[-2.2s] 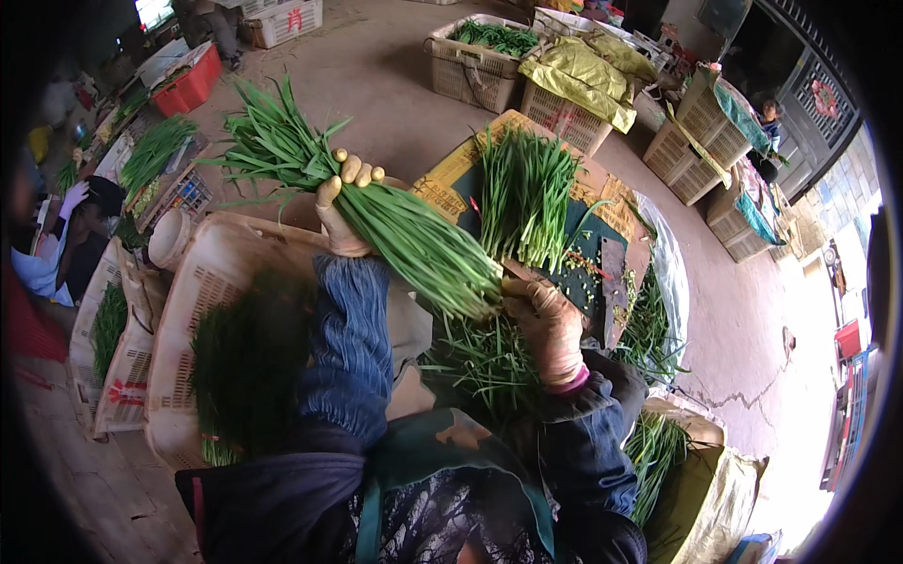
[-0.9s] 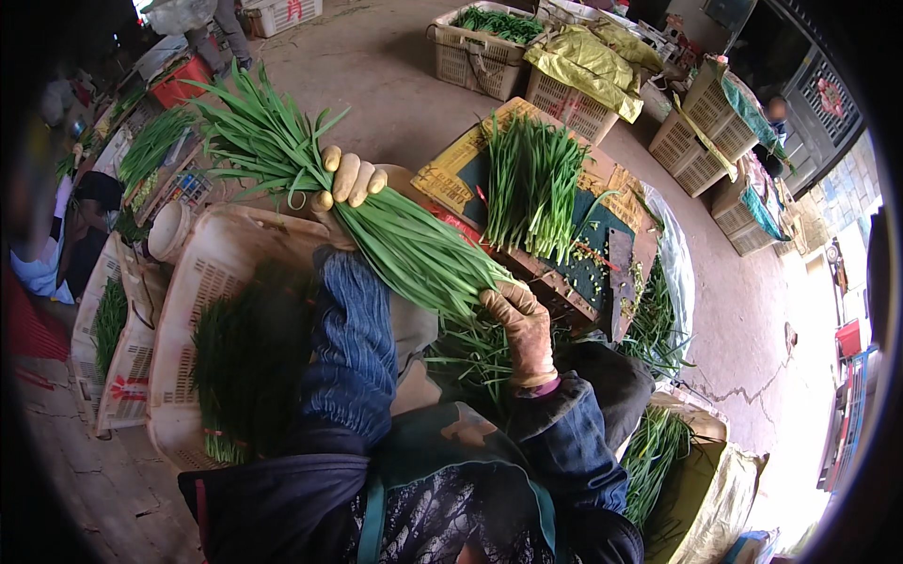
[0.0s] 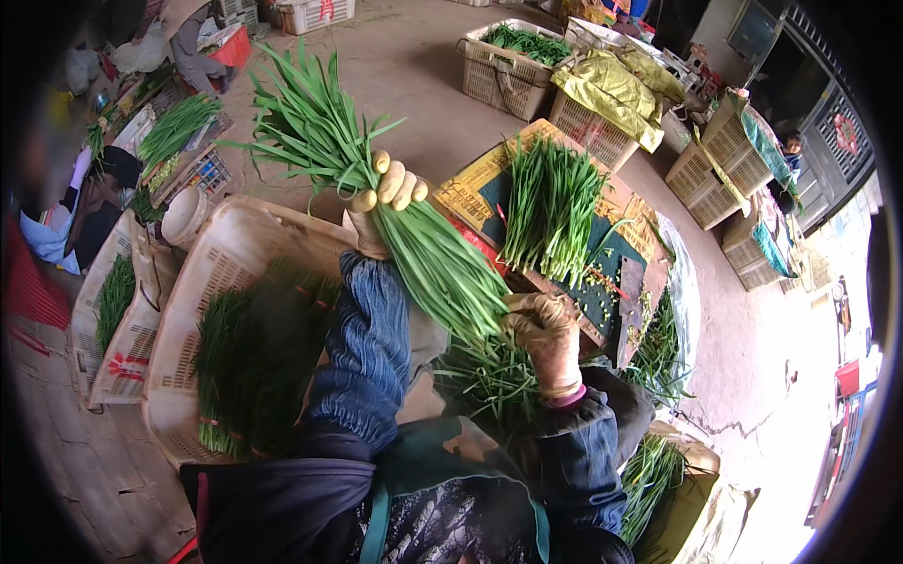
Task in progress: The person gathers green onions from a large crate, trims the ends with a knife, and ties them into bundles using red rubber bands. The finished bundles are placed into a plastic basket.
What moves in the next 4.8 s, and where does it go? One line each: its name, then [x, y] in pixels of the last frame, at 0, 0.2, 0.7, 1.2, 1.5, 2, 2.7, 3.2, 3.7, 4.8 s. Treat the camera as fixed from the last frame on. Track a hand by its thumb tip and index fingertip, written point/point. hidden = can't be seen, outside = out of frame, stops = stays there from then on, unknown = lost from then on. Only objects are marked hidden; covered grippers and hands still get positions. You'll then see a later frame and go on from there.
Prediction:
handful of green onions: [395, 219] [402, 222] [415, 222] [415, 235] [416, 237] [421, 226] [442, 226] [429, 212] stops
left hand: [368, 197]/[376, 169] [368, 184]/[376, 160] [377, 179]/[380, 156] [353, 185]/[363, 158] [367, 187]/[380, 161] [365, 166]/[373, 154] [389, 164]/[394, 164] [366, 164]/[377, 164] [386, 169]/[392, 170] [373, 165]/[383, 166]
right hand: [512, 319]/[515, 307] [530, 339]/[532, 335] [551, 330]/[549, 314] [554, 398]/[555, 390] [516, 332]/[521, 315] [548, 419]/[546, 415] [519, 290]/[508, 280] [543, 361]/[548, 324] [501, 324]/[504, 304] [507, 400]/[498, 392]

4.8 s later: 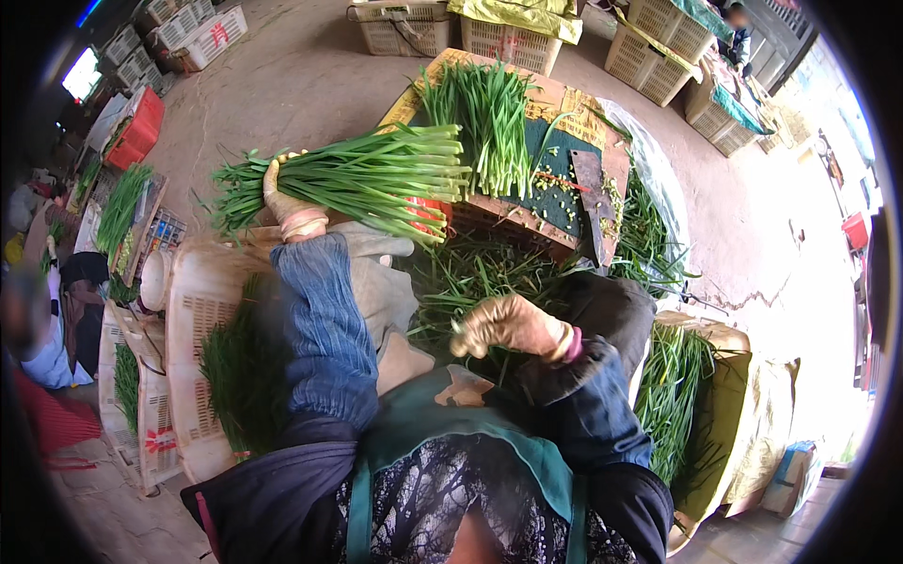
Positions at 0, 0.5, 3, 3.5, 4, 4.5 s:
handful of green onions: [346, 176] [341, 184] [453, 293] [462, 312] [469, 319] [464, 320]
left hand: [271, 161]/[279, 157] [272, 159]/[279, 156] [399, 215]/[436, 155] [453, 269]/[473, 195] [469, 253]/[476, 209] [459, 256]/[473, 216]
right hand: [469, 337]/[460, 331] [490, 238]/[474, 244] [475, 323]/[458, 266] [467, 270]/[469, 245] [487, 267]/[493, 252] [555, 220]/[550, 200]

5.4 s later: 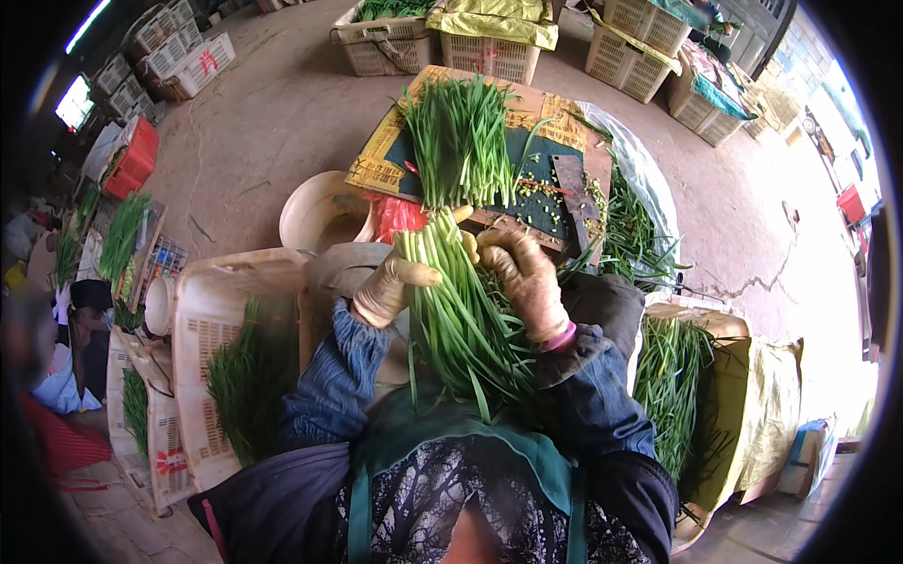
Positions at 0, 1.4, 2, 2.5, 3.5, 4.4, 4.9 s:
handful of green onions: [454, 317] [463, 320] [381, 236] [311, 179] [334, 180] [612, 158] [456, 131]
left hand: [435, 277]/[465, 212] [446, 271]/[466, 216] [287, 148]/[288, 131] [200, 134]/[191, 122] [248, 127]/[229, 108] [557, 302]/[600, 302] [424, 167]/[429, 174]
right hand: [484, 257]/[484, 246] [491, 283]/[487, 266] [559, 249]/[563, 242] [451, 374]/[432, 350] [468, 328]/[451, 312] [618, 223]/[578, 197] [459, 137]/[495, 117]

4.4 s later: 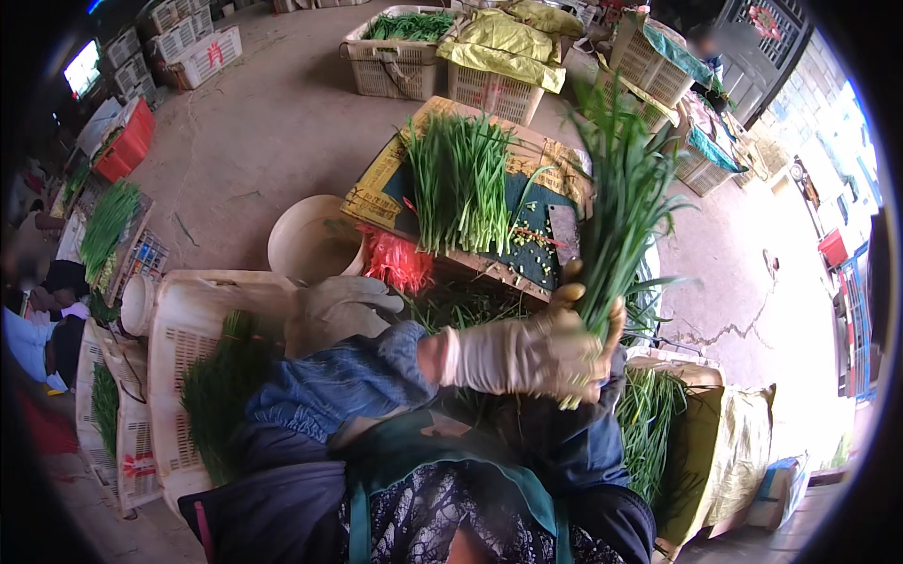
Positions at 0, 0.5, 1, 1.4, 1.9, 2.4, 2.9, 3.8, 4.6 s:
handful of green onions: [614, 233] [450, 168] hidden hidden hidden hidden hidden hidden hidden
large bunch of green onions: [460, 183] [455, 173] [450, 164] [454, 163] [450, 165] [448, 161] [453, 157] [462, 170] [454, 162]
red plastic tie: [408, 204] [408, 204] [408, 204] [408, 204] [408, 204] [408, 197] [445, 202] [513, 213] [442, 182]
left hand: [546, 362]/[587, 366] [413, 201]/[416, 208] [442, 180]/[429, 173] [458, 197]/[447, 179] [398, 202]/[396, 203] [405, 190]/[404, 195] [459, 199]/[456, 194] [459, 205]/[449, 202] [454, 207]/[451, 199]
right hand: [610, 294]/[576, 266] [453, 176]/[490, 158] [449, 168]/[470, 162] [458, 172]/[450, 169] [423, 204]/[418, 204] [422, 198]/[419, 199] [446, 153]/[430, 153] [527, 213]/[526, 212] [445, 182]/[446, 182]

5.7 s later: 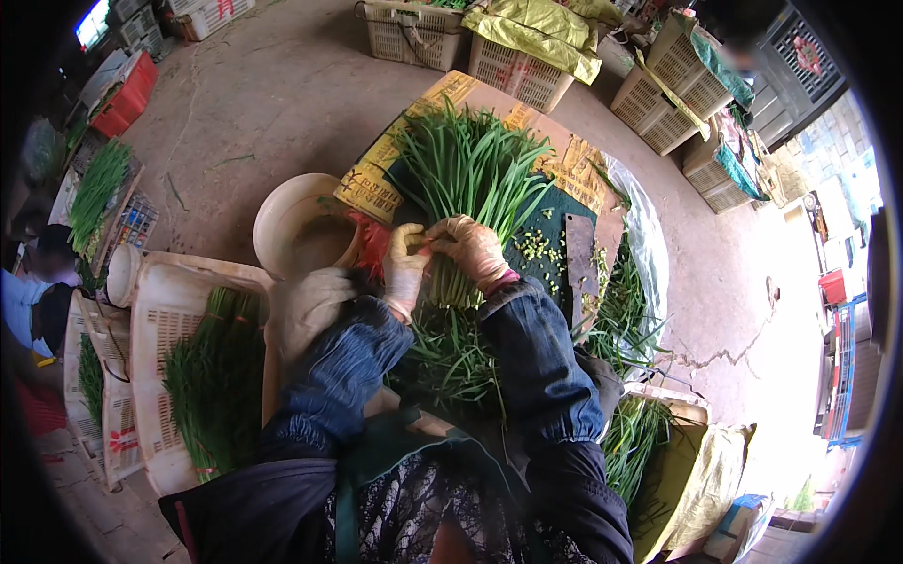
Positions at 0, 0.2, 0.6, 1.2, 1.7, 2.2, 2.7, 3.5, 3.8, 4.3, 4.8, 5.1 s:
large bunch of green onions: [466, 197] [466, 195] [468, 195] [472, 197] [493, 190] [476, 189] [479, 210] [527, 131] [566, 132] [544, 142] [495, 168] [495, 168]
red plastic tie: [427, 243] [428, 240] [435, 228] [452, 213] [461, 180] [446, 258] [452, 238] hidden hidden hidden [491, 189] [491, 189]
left hand: [431, 244]/[422, 229] [430, 244]/[420, 227] [437, 241]/[430, 223] [446, 223]/[427, 209] [428, 232]/[426, 166] [431, 232]/[412, 174] [473, 219]/[444, 225] [509, 216]/[505, 138] [559, 205]/[549, 137] [536, 160]/[530, 133] [431, 116]/[426, 122] [415, 162]/[414, 182]
right hand: [434, 246]/[435, 237] [437, 241]/[443, 232] [447, 231]/[449, 228] [459, 223]/[453, 228] [461, 190]/[448, 195] [444, 274]/[438, 279] [494, 255]/[470, 258] [504, 211]/[514, 161] [509, 178]/[504, 163] [505, 188]/[536, 160] [562, 174]/[564, 174] [504, 232]/[497, 236]

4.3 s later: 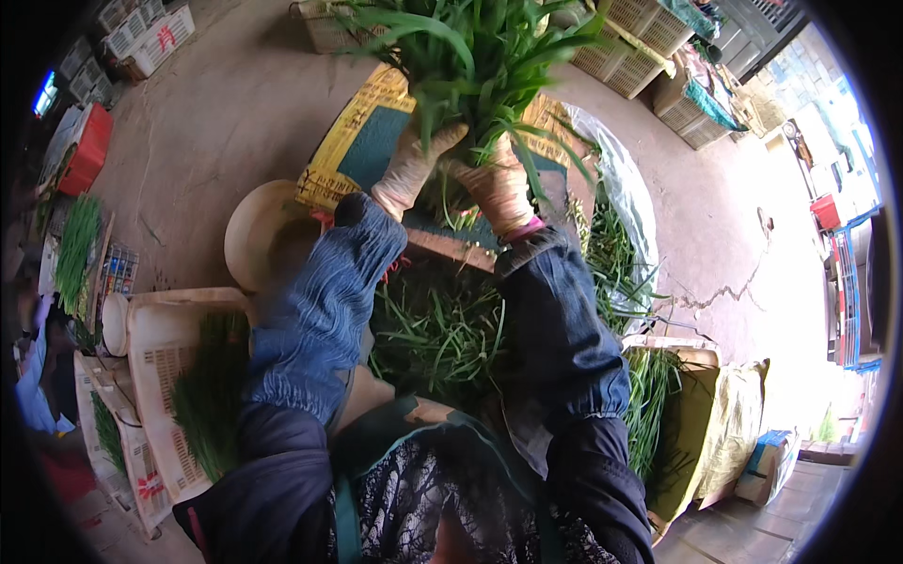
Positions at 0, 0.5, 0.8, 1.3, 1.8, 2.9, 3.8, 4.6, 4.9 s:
large bunch of green onions: [473, 99] [426, 138] [426, 138] [426, 138] [429, 134] [447, 157] [481, 157] [405, 134] [411, 200]
red plastic tie: hidden [415, 161] [415, 161] [415, 161] [413, 167] [391, 187] [410, 156] [466, 191] [458, 214]
metal cleaver: [555, 200] [555, 200] [555, 200] [555, 200] [555, 200] [555, 200] [555, 200] [563, 212] [492, 203]
left hand: [467, 120]/[459, 93] [362, 100]/[360, 108] [355, 150]/[361, 170] [382, 175]/[352, 196] [424, 180]/[390, 170] [375, 232]/[361, 193] [405, 218]/[387, 194] [375, 174]/[415, 169] [397, 189]/[437, 182]
right hand: [444, 156]/[472, 120] [505, 128]/[509, 128] [460, 200]/[454, 205] [447, 196]/[435, 199] [393, 233]/[395, 220] [412, 241]/[415, 229] [392, 164]/[387, 167] [531, 245]/[550, 229] [485, 245]/[490, 229]

